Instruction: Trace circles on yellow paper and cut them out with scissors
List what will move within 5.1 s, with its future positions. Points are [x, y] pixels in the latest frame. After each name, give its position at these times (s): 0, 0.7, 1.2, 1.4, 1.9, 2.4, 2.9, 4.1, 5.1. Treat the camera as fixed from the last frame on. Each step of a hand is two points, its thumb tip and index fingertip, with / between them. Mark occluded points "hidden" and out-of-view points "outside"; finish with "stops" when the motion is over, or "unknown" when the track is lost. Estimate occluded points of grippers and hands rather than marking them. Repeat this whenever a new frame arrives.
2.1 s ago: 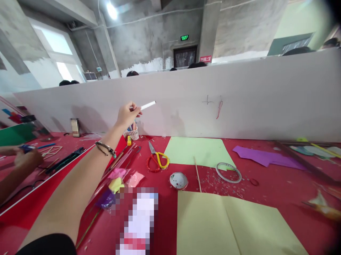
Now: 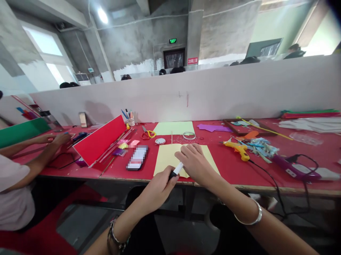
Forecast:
white marker pen: [182, 164] [185, 157] [192, 154] [193, 153] [192, 142] [188, 138] [188, 136] [189, 157] [190, 153]
black marker cap: [172, 176] [173, 166] [180, 159] [182, 156] [187, 151] [190, 144] [190, 142] [197, 165] [194, 160]
creased yellow paper sheet: [184, 160] [184, 160] [184, 160] [184, 160] [184, 160] [186, 163] [192, 164] stops
silver metal ring: [189, 135] [189, 135] [189, 135] [189, 135] [189, 135] [189, 135] [186, 131] [177, 154] [176, 156]
left hand: [178, 174]/[177, 178] [178, 166]/[177, 168] [183, 161]/[182, 162] [184, 161]/[184, 160] [188, 153]/[188, 145] [196, 179]/[195, 166] [208, 182]/[203, 167] [179, 168]/[178, 159] [184, 178]/[179, 162]
right hand: [180, 155]/[179, 159] [184, 150]/[183, 156] [190, 150]/[188, 153] [189, 151]/[188, 153] [188, 136]/[185, 136] [186, 137]/[185, 136] [183, 134]/[184, 135] [184, 157]/[182, 157] [184, 153]/[183, 150]

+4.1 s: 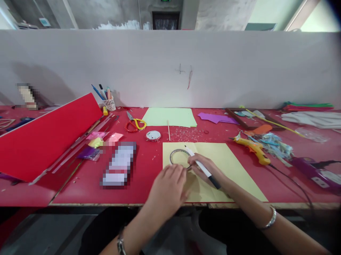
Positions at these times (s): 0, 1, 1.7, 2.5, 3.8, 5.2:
white marker pen: [201, 166] [202, 161] [186, 132] [181, 142] [177, 139] [197, 140]
black marker cap: [215, 182] [210, 172] [201, 128] [194, 136] [184, 127] [208, 145]
left hand: [189, 188]/[185, 170] [195, 201]/[184, 171] [197, 197]/[184, 171] [201, 203]/[190, 173] [198, 201]/[188, 172] [188, 209]/[187, 175]
right hand: [193, 166]/[191, 167] [193, 159]/[191, 155] [176, 130]/[174, 135] [167, 142]/[167, 149] [163, 145]/[170, 150] [179, 134]/[176, 136]

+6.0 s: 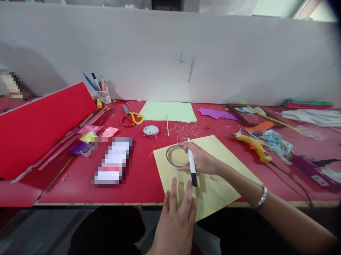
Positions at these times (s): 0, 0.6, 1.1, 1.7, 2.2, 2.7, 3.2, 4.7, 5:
white marker pen: [191, 161] [185, 163] [186, 163] [185, 163] [189, 160] [166, 131] [162, 136] [165, 134] [172, 133]
black marker cap: [194, 179] [189, 179] [190, 179] [189, 180] [192, 175] [172, 118] [164, 121] [168, 120] [178, 120]
silver metal ring: [178, 156] [171, 158] stops
left hand: [194, 215]/[194, 197] [189, 184]/[176, 159] [199, 187]/[180, 155] [201, 187]/[181, 158] stops
right hand: [182, 170]/[186, 156] [179, 169]/[178, 156] [183, 169]/[181, 156] [182, 170]/[180, 157] [182, 168]/[183, 154] [155, 137]/[159, 141] [153, 145]/[159, 148] [157, 143]/[162, 147] [162, 142]/[168, 144]

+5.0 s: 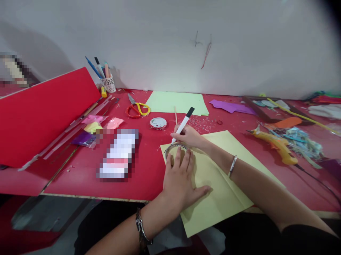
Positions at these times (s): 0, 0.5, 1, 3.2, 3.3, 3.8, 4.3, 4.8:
white marker pen: [182, 127] [200, 133] [213, 145] [278, 153] [268, 155] [221, 138] [215, 141] [212, 143]
black marker cap: [190, 112] [215, 126] [230, 144] [333, 173] [317, 168] [240, 137] [232, 140] [228, 140]
right hand: [170, 135]/[176, 138] [183, 137]/[189, 140] [192, 144]/[196, 148] [239, 133]/[221, 136] [237, 141]/[227, 143] [203, 137]/[204, 138] [200, 137]/[203, 142] [198, 140]/[201, 144]

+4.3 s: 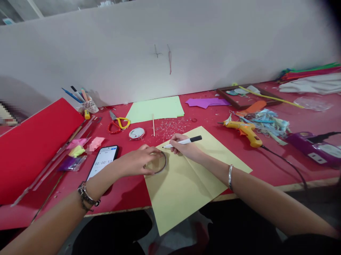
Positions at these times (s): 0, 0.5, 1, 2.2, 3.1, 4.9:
white marker pen: [182, 142] [180, 145] [185, 152] [177, 193] [172, 202] [128, 151]
black marker cap: [196, 139] [193, 140] [199, 148] [191, 201] [189, 221] [119, 145]
left hand: [154, 173]/[162, 160] [153, 173]/[162, 161] [154, 173]/[163, 154] [155, 175]/[164, 154] [154, 175]/[163, 158] [166, 162]/[163, 156]
right hand: [169, 142]/[172, 145] [168, 144]/[171, 148] [173, 151]/[176, 155] [160, 182]/[160, 187] [156, 181]/[157, 188] [133, 150]/[138, 151]

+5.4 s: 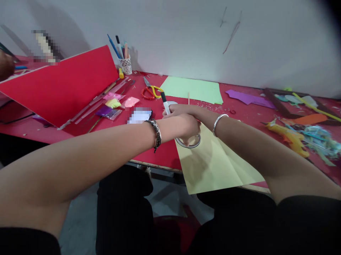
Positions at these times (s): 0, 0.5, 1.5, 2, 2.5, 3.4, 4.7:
white marker pen: [167, 109] [180, 105] [219, 116] [238, 120] [248, 120] [237, 161] [232, 161]
black marker cap: [163, 97] [182, 92] [235, 104] [262, 121] [263, 129] [238, 179] [230, 180]
creased yellow paper sheet: [216, 157] [216, 157] [216, 157] [216, 157] [216, 157] [219, 140] [218, 139]
silver metal ring: [188, 138] [188, 138] [188, 138] [188, 135] [177, 140] [196, 144] [189, 147]
left hand: [190, 143]/[199, 137] [186, 142]/[196, 137] [187, 143]/[199, 132] [186, 145]/[197, 133] [177, 152]/[173, 152] [193, 155]/[195, 156] [203, 155]/[195, 135]
right hand: [167, 121]/[172, 118] [174, 113]/[178, 115] [208, 118]/[215, 123] [225, 111]/[224, 119] [244, 110]/[235, 111] [220, 165]/[225, 149] [217, 162]/[222, 153]

